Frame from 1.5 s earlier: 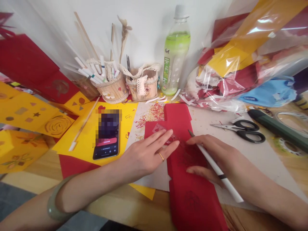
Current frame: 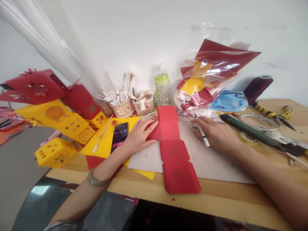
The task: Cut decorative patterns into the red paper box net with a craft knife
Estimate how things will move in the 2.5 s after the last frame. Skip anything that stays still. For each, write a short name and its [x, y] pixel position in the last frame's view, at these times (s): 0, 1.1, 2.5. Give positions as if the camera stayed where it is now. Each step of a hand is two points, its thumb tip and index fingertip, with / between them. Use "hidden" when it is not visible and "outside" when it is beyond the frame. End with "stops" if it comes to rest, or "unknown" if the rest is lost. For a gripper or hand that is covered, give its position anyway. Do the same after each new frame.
red paper box net: [172, 146] [169, 147] [167, 131]
clear stencil ruler: [192, 120] hidden [185, 115]
left hand: [157, 141]/[157, 122] [156, 141]/[165, 131] unknown

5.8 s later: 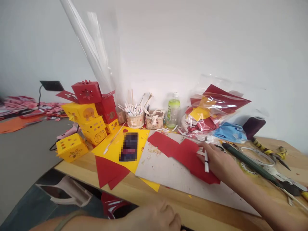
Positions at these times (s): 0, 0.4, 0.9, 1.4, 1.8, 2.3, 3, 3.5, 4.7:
red paper box net: [185, 154] [183, 163] [180, 164] [181, 166] [181, 165] [175, 162] [190, 152] [181, 164] [182, 165]
white pen with black tip: [206, 157] [246, 167] [268, 173] [221, 169] [215, 167] [199, 198] [236, 192] [214, 200] [224, 205]
right hand: [200, 153]/[198, 149] [224, 153]/[216, 150] [237, 160]/[240, 166] [200, 165]/[202, 172] [197, 158]/[193, 167] [190, 203]/[181, 177] [211, 176]/[205, 165] [197, 196]/[193, 179] [203, 199]/[194, 181]

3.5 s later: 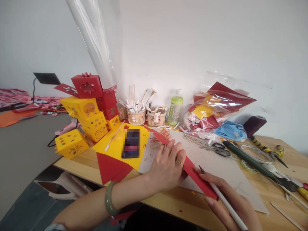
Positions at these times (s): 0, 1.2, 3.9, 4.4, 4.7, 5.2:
red paper box net: [185, 162] [186, 162] [174, 151] stops
white pen with black tip: [221, 198] [228, 201] [191, 149] [195, 151] stops
left hand: [190, 170]/[184, 152] [172, 183]/[175, 176] unknown
right hand: [204, 193]/[199, 177] [207, 195]/[197, 178] [180, 145]/[183, 153] [179, 148]/[186, 153] [180, 148]/[187, 155] [178, 149]/[185, 156]

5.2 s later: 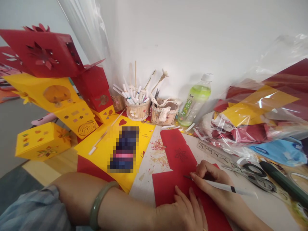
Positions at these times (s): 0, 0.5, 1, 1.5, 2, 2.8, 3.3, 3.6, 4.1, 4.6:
clear stencil ruler: [225, 161] [225, 161] [227, 161] [230, 163] [221, 179] hidden hidden hidden [185, 182] [181, 170]
white pen with black tip: [220, 186] [228, 184] [278, 194] [276, 194] [297, 230] hidden hidden hidden [231, 194] [228, 195]
left hand: [192, 208]/[197, 200] [198, 213]/[197, 198] [197, 216]/[201, 201] [200, 224]/[203, 204] [198, 226]/[201, 211] [164, 192]/[174, 185] [152, 178]/[158, 167] unknown
right hand: [192, 172]/[202, 184] [198, 166]/[207, 178] [249, 178]/[247, 165] [252, 180]/[253, 169] [258, 198]/[254, 184] unknown

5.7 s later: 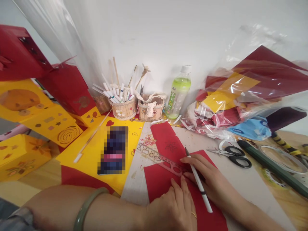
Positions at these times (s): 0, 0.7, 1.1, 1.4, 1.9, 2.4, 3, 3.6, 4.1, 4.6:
white pen with black tip: [198, 180] [197, 178] [197, 177] [215, 176] [238, 154] [211, 160] [206, 167] [203, 163] [206, 161] [204, 167]
left hand: [190, 201]/[189, 190] [189, 194]/[180, 177] [186, 191]/[182, 176] [186, 191]/[183, 174] [187, 188]/[182, 173] [187, 194]/[182, 174] [188, 192]/[182, 173] stops
right hand: [188, 170]/[180, 163] [188, 169]/[180, 161] [186, 168]/[179, 160] [194, 162]/[188, 156] [206, 147]/[203, 154] [183, 158]/[189, 165] [179, 162]/[185, 170] [177, 162]/[185, 170] [181, 162]/[190, 169] [178, 164]/[184, 170]

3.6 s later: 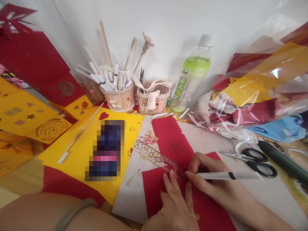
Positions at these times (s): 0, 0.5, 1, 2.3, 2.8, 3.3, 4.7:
clear stencil ruler: [166, 162] [166, 162] [166, 162] [166, 162] [167, 164] [167, 164] [189, 158]
white pen with black tip: [221, 176] [227, 174] [223, 181] [223, 170] [236, 199] [234, 205] [241, 220]
left hand: [196, 200]/[188, 180] [196, 202]/[187, 180] [196, 201]/[188, 179] [196, 200]/[187, 178] [196, 203]/[190, 182] [197, 200]/[188, 179] [197, 205]/[182, 186]
right hand: [185, 170]/[195, 180] [189, 170]/[202, 181] [185, 171]/[193, 180] [187, 166]/[199, 177] [204, 184]/[194, 179] [204, 184]/[198, 182] [210, 195]/[197, 187]

